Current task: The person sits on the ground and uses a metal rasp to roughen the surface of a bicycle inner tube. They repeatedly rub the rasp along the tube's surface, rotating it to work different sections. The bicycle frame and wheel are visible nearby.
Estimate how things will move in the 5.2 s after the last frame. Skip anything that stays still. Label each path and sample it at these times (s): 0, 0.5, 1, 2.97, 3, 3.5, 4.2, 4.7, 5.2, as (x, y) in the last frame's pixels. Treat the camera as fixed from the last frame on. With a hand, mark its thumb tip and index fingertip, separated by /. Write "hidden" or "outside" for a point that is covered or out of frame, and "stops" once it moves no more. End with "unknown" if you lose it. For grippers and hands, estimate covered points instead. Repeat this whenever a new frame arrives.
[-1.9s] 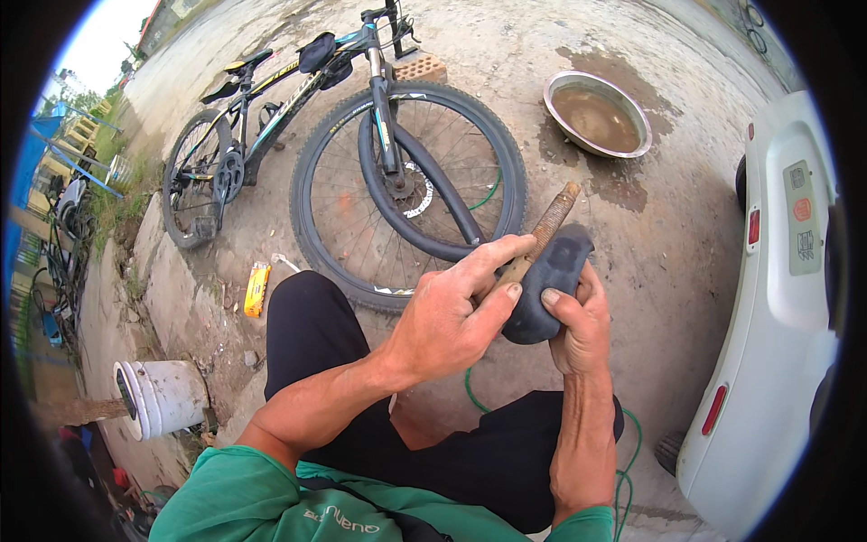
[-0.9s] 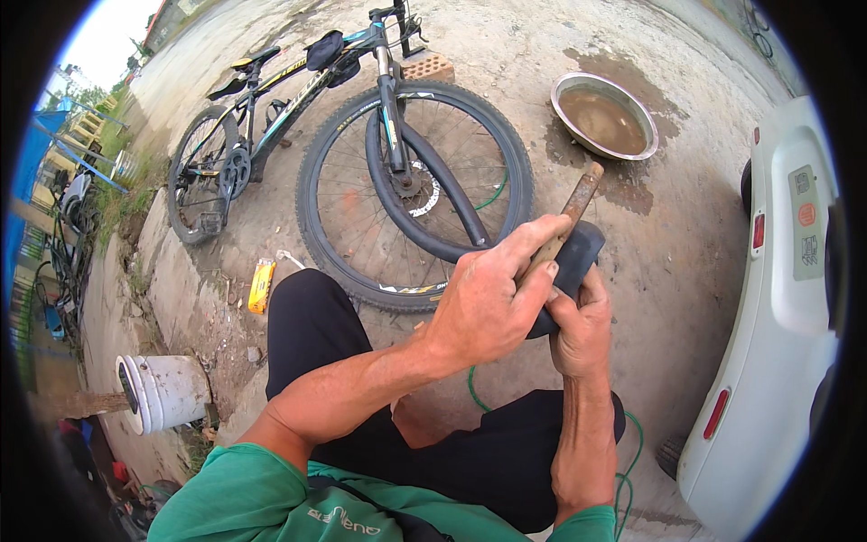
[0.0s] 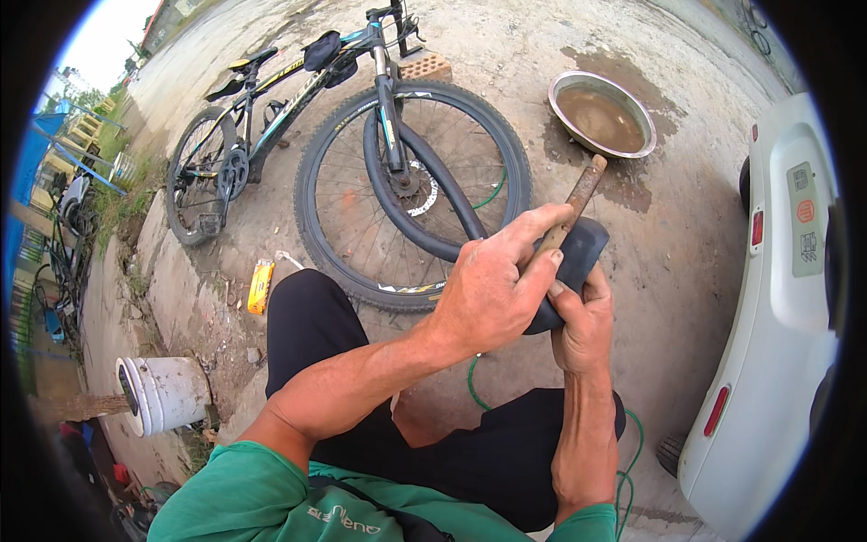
rusty metal rasp: (570, 210) (573, 205) (562, 218) (572, 218) (569, 215) (557, 246) (578, 235) (551, 219) (556, 266)
left hand: (544, 263)/(554, 208) (545, 265)/(554, 212) (531, 280)/(542, 226) (541, 290)/(544, 240) (543, 281)/(545, 231) (521, 311)/(531, 256) (542, 296)/(553, 238) (523, 285)/(526, 232) (527, 325)/(539, 266)

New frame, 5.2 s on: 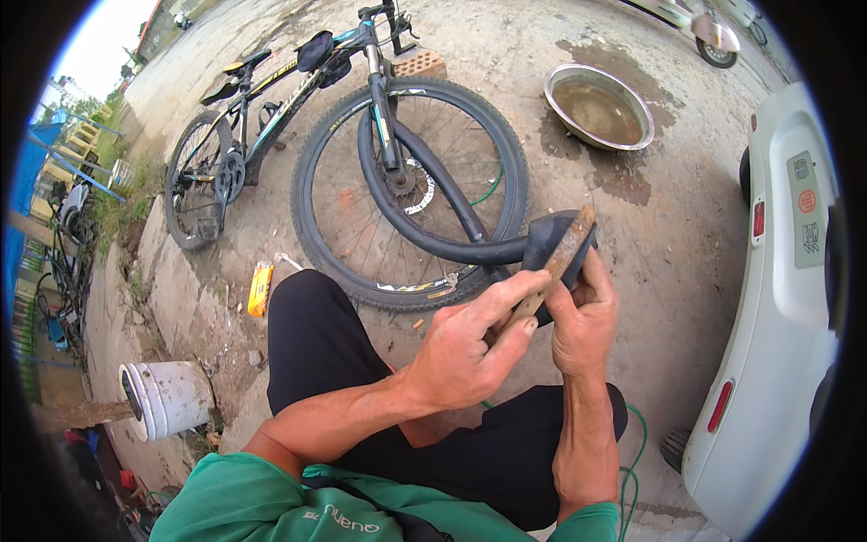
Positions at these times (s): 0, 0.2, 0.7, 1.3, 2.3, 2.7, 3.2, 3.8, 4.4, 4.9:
rusty metal rasp: (557, 264) (570, 209) (562, 229) (547, 256) (562, 271) (563, 262) (560, 271) (583, 221) (569, 254) (560, 284)
left hand: (527, 324)/(539, 264) (540, 280)/(547, 220) (529, 288)/(536, 228) (508, 321)/(521, 258) (523, 339)/(536, 278) (518, 331)/(535, 269) (524, 324)/(540, 262) (550, 282)/(556, 222) (536, 321)/(548, 264) (530, 344)/(544, 291)
right hand: (545, 277)/(560, 235) (536, 282)/(549, 242) (544, 287)/(557, 242) (561, 273)/(570, 238) (551, 280)/(565, 238) (551, 280)/(567, 238) (552, 277)/(567, 237) (549, 281)/(564, 239) (563, 279)/(567, 251) (562, 278)/(564, 255)

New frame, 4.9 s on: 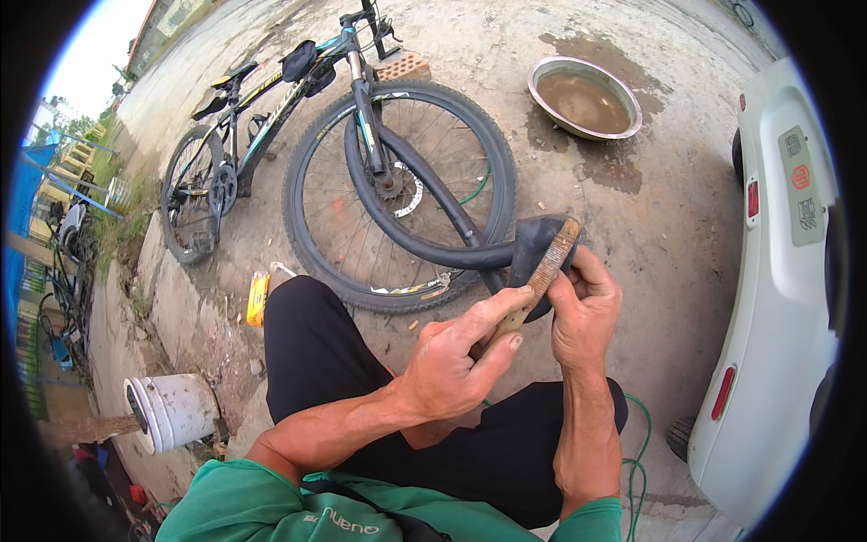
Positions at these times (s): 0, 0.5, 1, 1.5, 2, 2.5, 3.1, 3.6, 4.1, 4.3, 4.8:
rusty metal rasp: (542, 275) (552, 254) (558, 229) (520, 201) (541, 250) (542, 261) (527, 206) (550, 221) (535, 230) stops
left hand: (514, 337)/(525, 283) (523, 316)/(531, 263) (526, 296)/(530, 241) (497, 266)/(496, 213) (507, 312)/(514, 260) (511, 312)/(518, 264) (509, 259)/(508, 214) (526, 277)/(527, 227) (506, 299)/(508, 247) (516, 277)/(514, 228) (516, 287)/(515, 234)
right hand: (546, 269)/(547, 246) (544, 273)/(545, 250) (540, 272)/(542, 254) (548, 264)/(544, 240) (547, 265)/(543, 248) (548, 262)/(545, 250) (544, 271)/(544, 238) (531, 272)/(535, 235) (537, 271)/(540, 237) (530, 275)/(530, 242) (538, 273)/(538, 245)

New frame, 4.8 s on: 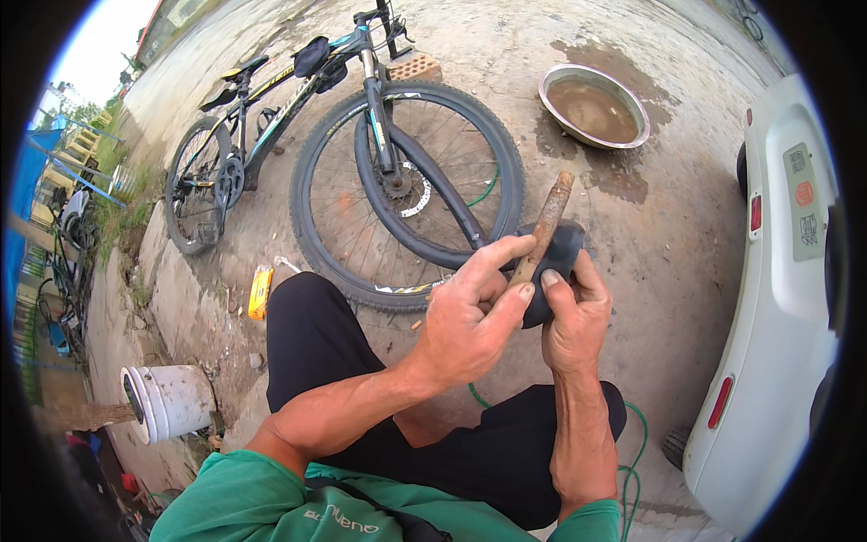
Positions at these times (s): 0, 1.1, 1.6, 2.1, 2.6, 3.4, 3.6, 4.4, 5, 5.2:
rusty metal rasp: (542, 232) (542, 232) (540, 259) (528, 263) (533, 269) (531, 251) (529, 207) (530, 247) (535, 266) (544, 210)
left hand: (521, 291)/(522, 238) (519, 293)/(519, 241) (515, 316)/(517, 263) (506, 324)/(506, 272) (510, 325)/(515, 272) (509, 300)/(510, 251) (511, 265)/(512, 217) (514, 306)/(513, 247) (509, 326)/(516, 263) (521, 290)/(523, 225)

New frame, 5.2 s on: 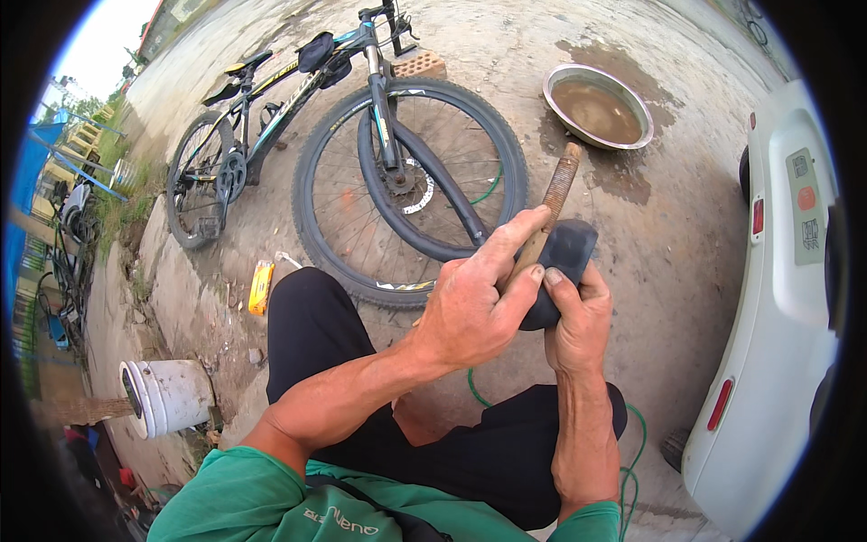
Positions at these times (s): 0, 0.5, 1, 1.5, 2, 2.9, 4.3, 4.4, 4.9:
rusty metal rasp: (549, 209) (540, 204) (546, 219) (539, 218) (539, 242) (541, 221) (527, 271) (526, 271) (532, 265)
left hand: (524, 288)/(527, 223) (525, 275)/(523, 210) (521, 287)/(527, 223) (515, 288)/(519, 226) (513, 308)/(520, 247) (517, 294)/(521, 230) (500, 327)/(508, 266) (500, 329)/(507, 270) (509, 323)/(514, 267)
right hand: (550, 272)/(549, 245) (547, 274)/(544, 248) (544, 275)/(545, 247) (545, 275)/(546, 245) (546, 275)/(543, 251) (545, 277)/(539, 256) (537, 279)/(533, 263) stops

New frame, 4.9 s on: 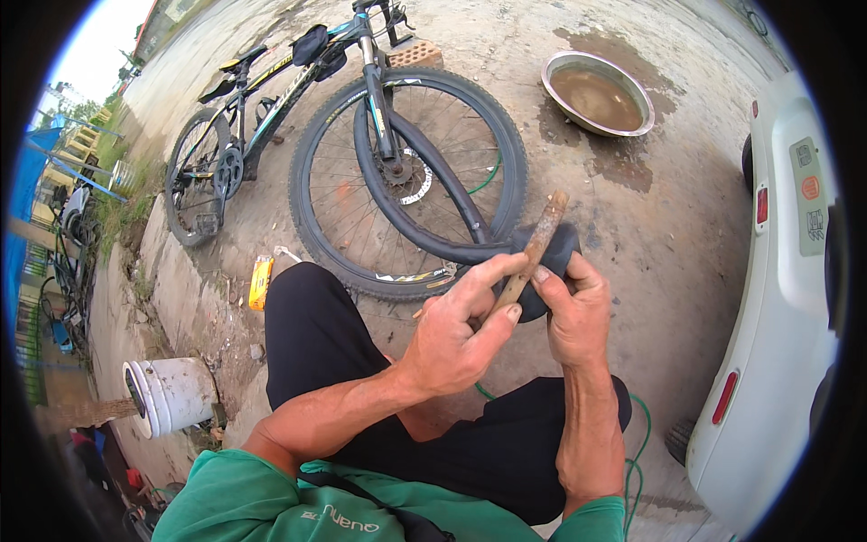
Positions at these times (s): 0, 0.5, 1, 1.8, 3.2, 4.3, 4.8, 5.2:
rusty metal rasp: (531, 253) (545, 231) (527, 215) (558, 236) (533, 274) (549, 213) (549, 200) (549, 203)
left hand: (508, 314)/(512, 256) (514, 301)/(518, 241) (506, 295)/(508, 237) (522, 309)/(527, 248) (491, 342)/(505, 282) (525, 279)/(524, 220) (528, 258)/(526, 207) (529, 250)/(527, 201)
right hand: (536, 268)/(531, 250) (536, 271)/(535, 251) (532, 271)/(531, 252) (529, 273)/(531, 255) (539, 278)/(547, 227) stops

